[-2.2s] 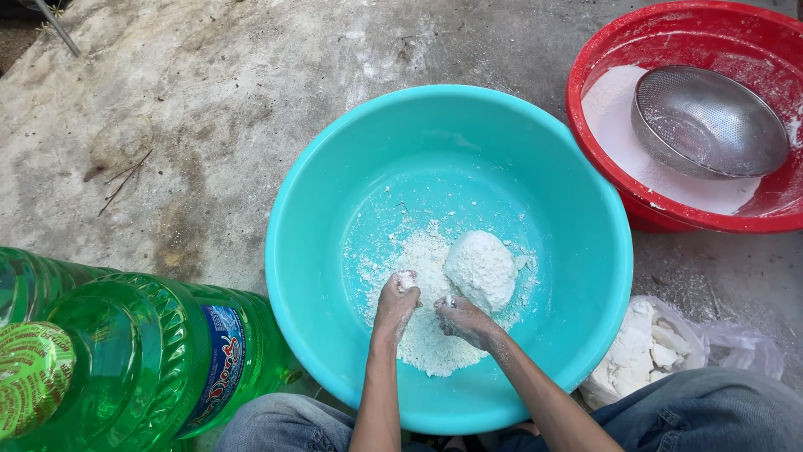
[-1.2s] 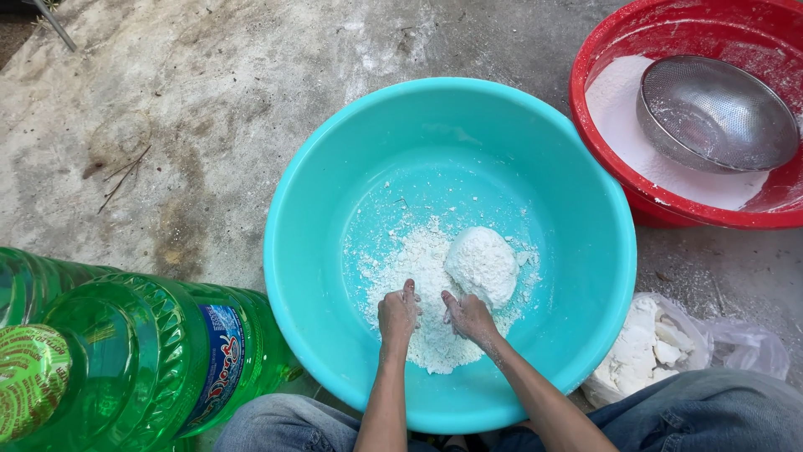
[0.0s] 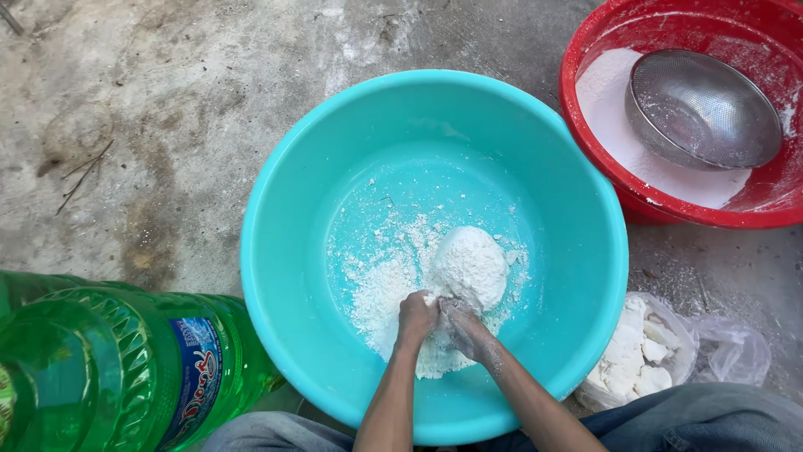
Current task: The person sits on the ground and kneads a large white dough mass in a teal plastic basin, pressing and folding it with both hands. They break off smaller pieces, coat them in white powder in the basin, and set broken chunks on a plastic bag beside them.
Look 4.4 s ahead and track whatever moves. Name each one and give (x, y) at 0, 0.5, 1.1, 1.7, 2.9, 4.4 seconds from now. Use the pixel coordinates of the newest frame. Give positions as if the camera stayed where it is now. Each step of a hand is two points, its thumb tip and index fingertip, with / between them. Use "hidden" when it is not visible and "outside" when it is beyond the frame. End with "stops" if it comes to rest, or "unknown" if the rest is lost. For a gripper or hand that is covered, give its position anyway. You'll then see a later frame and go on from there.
left hand: (441, 301)/(431, 296) (415, 297)/(424, 293) (407, 295)/(405, 310) (423, 303)/(424, 310) (488, 298)/(449, 278) (449, 302)/(443, 309)
right hand: (446, 299)/(438, 305) (447, 298)/(443, 302) (440, 305)/(441, 325) (453, 316)/(461, 332) (484, 276)/(512, 274) (467, 304)/(466, 304)

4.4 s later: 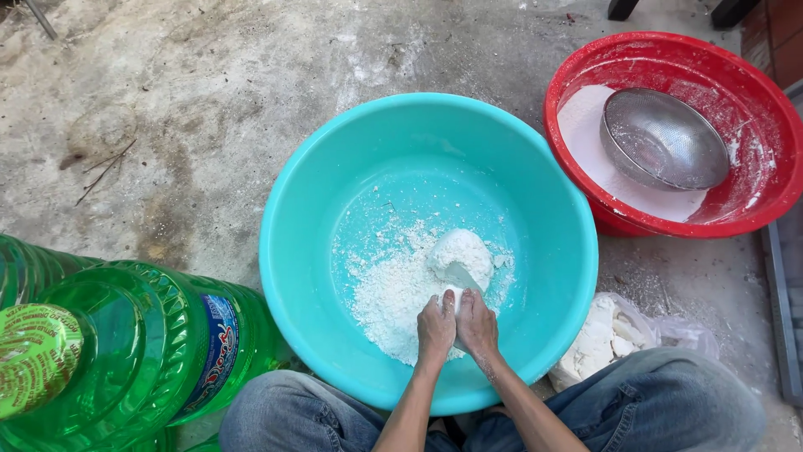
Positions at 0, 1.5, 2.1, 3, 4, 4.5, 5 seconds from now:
small angular white dough chunk: (453, 300) (472, 298) (464, 298) (461, 298) (452, 301) (453, 300) (472, 290)
left hand: (450, 288)/(444, 297) (414, 287)/(422, 297) (427, 289)/(432, 300) (435, 283)/(439, 300) (430, 277)/(433, 278) (430, 279)/(433, 283) (441, 290)/(438, 305)
right hand: (467, 289)/(466, 291) (489, 271)/(468, 276) (479, 270)/(458, 278) (479, 271)/(455, 277) (465, 271)/(455, 275) (474, 274)/(457, 277) (483, 273)/(468, 275)

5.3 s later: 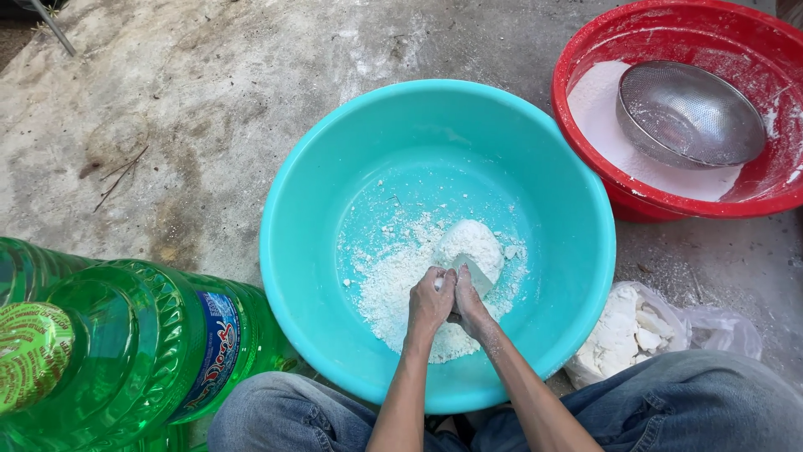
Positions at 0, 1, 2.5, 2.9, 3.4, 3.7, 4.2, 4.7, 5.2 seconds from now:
left hand: (451, 272)/(445, 277) (460, 274)/(453, 273) (464, 287)/(460, 277) (437, 275)/(440, 291) (456, 280)/(455, 281) (447, 275)/(448, 284) (461, 283)/(455, 285) (452, 284)/(455, 281) (424, 275)/(427, 269)
right hand: (462, 268)/(437, 284) (458, 267)/(430, 278) (465, 278)/(457, 278) (449, 276)/(436, 278) (453, 278)/(448, 280) (456, 276)/(447, 279) (459, 282)/(454, 281) (454, 284)/(449, 286) (462, 274)/(452, 290)

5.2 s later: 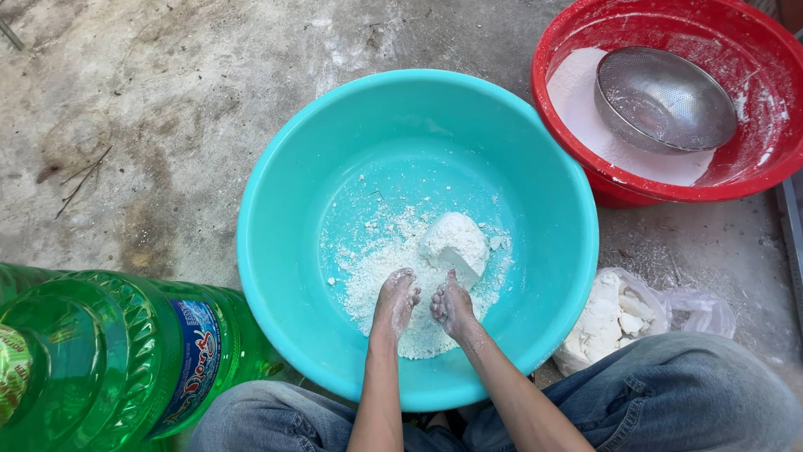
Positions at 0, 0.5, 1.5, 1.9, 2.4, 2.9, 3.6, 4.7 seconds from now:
left hand: (409, 277)/(411, 271) (409, 279)/(414, 293) (431, 280)/(422, 277) (417, 276)/(417, 273) (403, 273)/(408, 281) (429, 275)/(432, 270) (433, 275)/(433, 293) (441, 288)/(424, 275)
right hand: (447, 273)/(438, 290) (448, 270)/(446, 299) (418, 308)/(427, 281) (422, 300)/(422, 276) (443, 294)/(448, 288) (444, 264)/(422, 267) (448, 271)/(433, 277) (448, 269)/(428, 267)

